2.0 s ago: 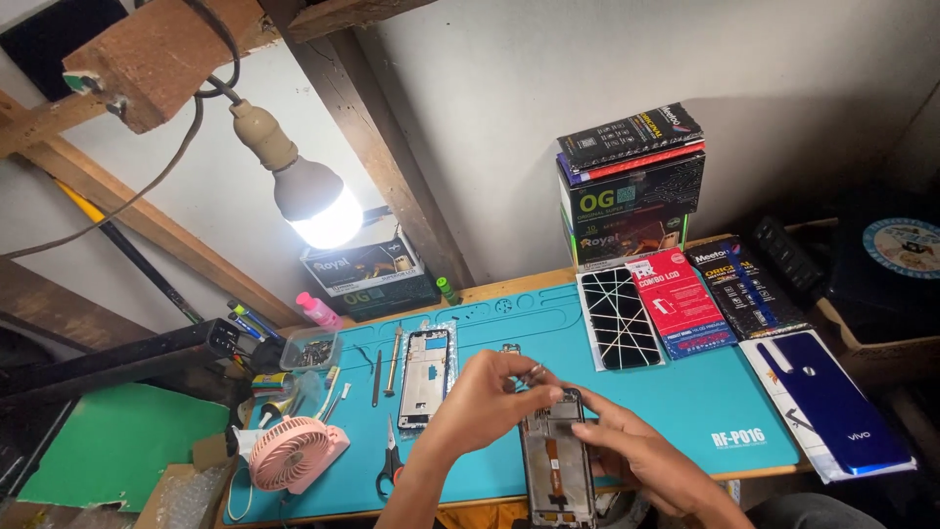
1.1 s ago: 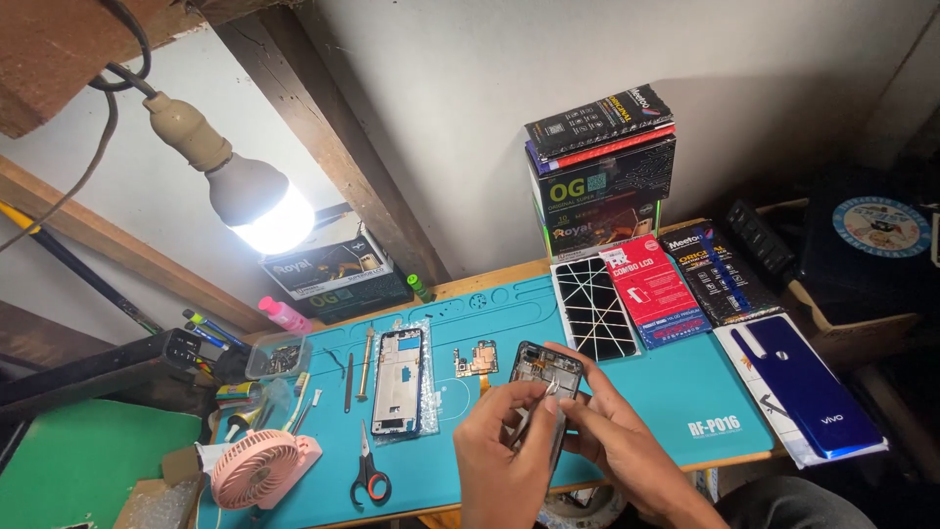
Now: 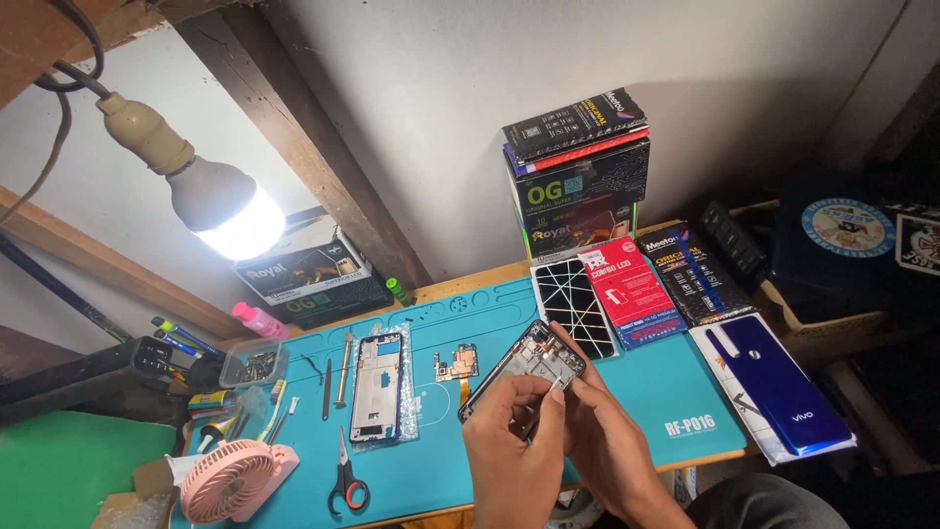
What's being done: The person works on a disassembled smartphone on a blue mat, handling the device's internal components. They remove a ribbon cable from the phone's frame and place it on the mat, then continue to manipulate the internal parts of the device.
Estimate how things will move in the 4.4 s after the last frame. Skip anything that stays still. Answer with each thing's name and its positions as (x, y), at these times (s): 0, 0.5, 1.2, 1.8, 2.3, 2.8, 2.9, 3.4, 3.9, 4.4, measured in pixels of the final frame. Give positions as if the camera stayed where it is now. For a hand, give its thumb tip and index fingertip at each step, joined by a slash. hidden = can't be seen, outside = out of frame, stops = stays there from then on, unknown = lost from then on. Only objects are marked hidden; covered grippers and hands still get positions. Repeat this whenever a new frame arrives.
right hand: (574, 375)/(549, 327) (586, 375)/(543, 392) (588, 378)/(568, 407) (589, 383)/(591, 415) (592, 380)/(583, 419) (593, 380)/(586, 420) (592, 381)/(582, 411) (591, 383)/(573, 403) (590, 382)/(568, 330) (590, 382)/(554, 380)

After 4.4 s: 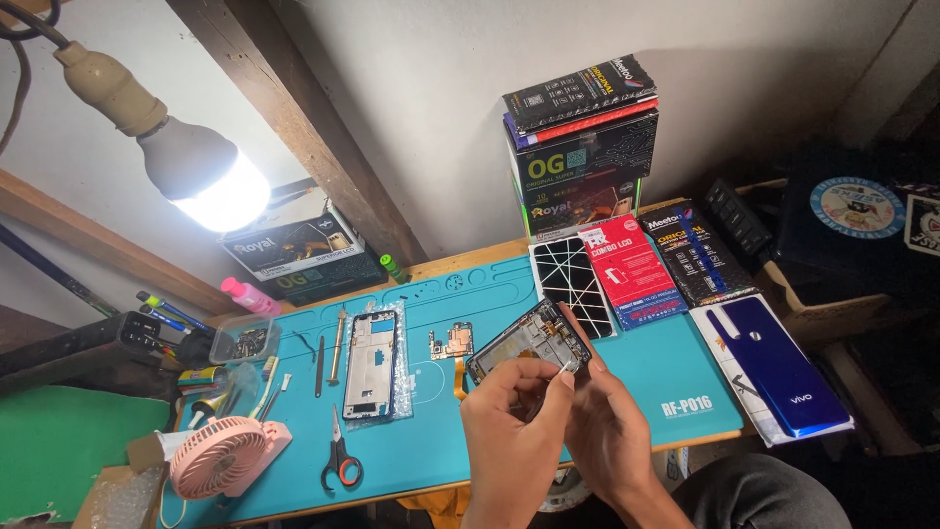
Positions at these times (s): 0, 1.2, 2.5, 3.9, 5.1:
disassembled smartphone frame with orange flex cable: (530, 351) (531, 354) (520, 372) (545, 426) (541, 404)
silver curved tweezers: (551, 386) (550, 388) (534, 399) (510, 389) (518, 387)
left hand: (566, 373)/(569, 378) (569, 375)/(569, 381) (553, 381)/(550, 377) (534, 375)/(529, 381) (544, 373)/(536, 377)
right hand: (590, 362)/(553, 359) (593, 364)/(562, 310) (582, 360)/(535, 351) (556, 370)/(530, 333) (566, 359)/(534, 329)

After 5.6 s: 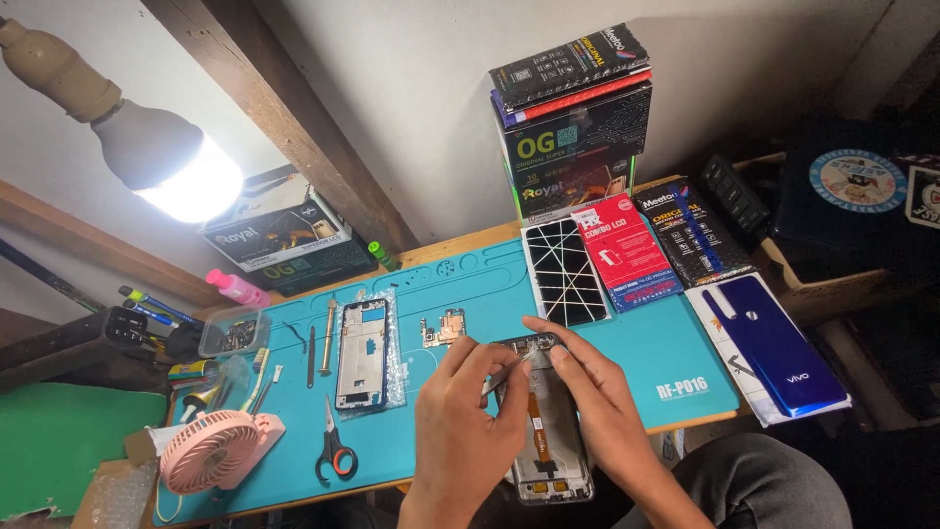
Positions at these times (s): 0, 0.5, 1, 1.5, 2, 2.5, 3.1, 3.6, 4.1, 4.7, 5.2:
disassembled smartphone frame with orange flex cable: (540, 419) (550, 422) (563, 435) (565, 440) (565, 441) (564, 451) (548, 439) (554, 450) (554, 455) (539, 418) (539, 415)
silver curved tweezers: (499, 378) (499, 379) (496, 377) (491, 385) (491, 389) (501, 384) (503, 373) (509, 372) (505, 372) (481, 373) (487, 376)
left hand: (526, 369)/(523, 368) (528, 373)/(525, 368) (518, 379)/(516, 373) (515, 386)/(507, 388) (513, 390)/(509, 387) (519, 389)/(513, 383) (526, 377)/(525, 365) (526, 383)/(525, 361) (521, 383)/(521, 368) (499, 372)/(504, 383) (507, 374)/(513, 382)
right hand: (554, 348)/(522, 319) (555, 347)/(524, 317) (547, 357)/(515, 334) (540, 366)/(505, 347) (539, 368)/(504, 355) (545, 363)/(507, 361) (547, 360)/(512, 337) (542, 367)/(509, 344) (542, 372)/(507, 348) (524, 372)/(505, 362) (520, 372)/(515, 378)

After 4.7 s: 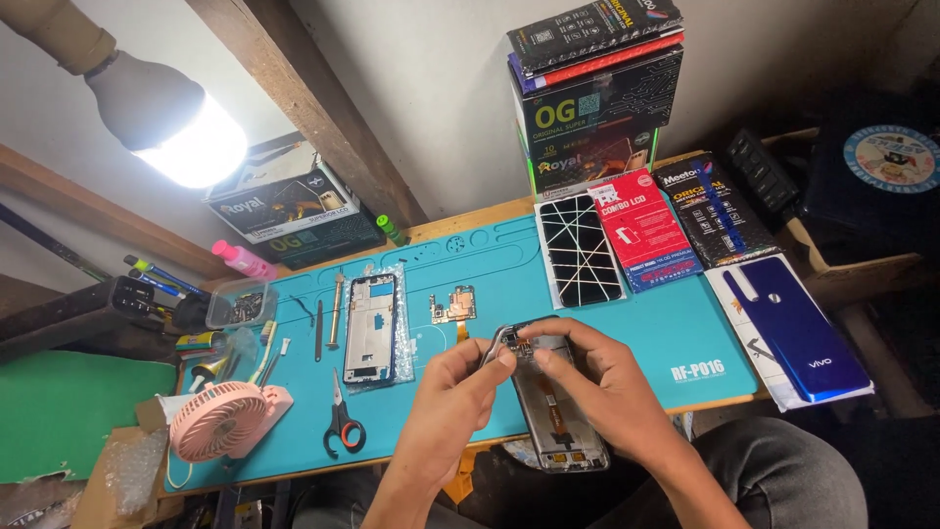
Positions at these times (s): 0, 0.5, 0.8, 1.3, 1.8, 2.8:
disassembled smartphone frame with orange flex cable: (552, 398) (552, 395) (551, 393) (551, 393) (546, 394) (576, 351)
silver curved tweezers: (492, 351) (499, 355) (500, 360) (504, 364) (489, 370) (465, 292)
small ribbon cable piece: (521, 350) (523, 347) (525, 345) (528, 348) (512, 355) (480, 280)
left hand: (511, 351)/(516, 362) (520, 353)/(526, 361) (528, 352)/(536, 364) (529, 359)/(535, 378) (514, 365)/(519, 379) (469, 297)/(478, 295)
right hand: (538, 352)/(518, 341) (534, 351)/(527, 357) (539, 347)/(531, 350) (540, 350)/(533, 360) (528, 360)/(515, 354) (582, 314)/(600, 251)

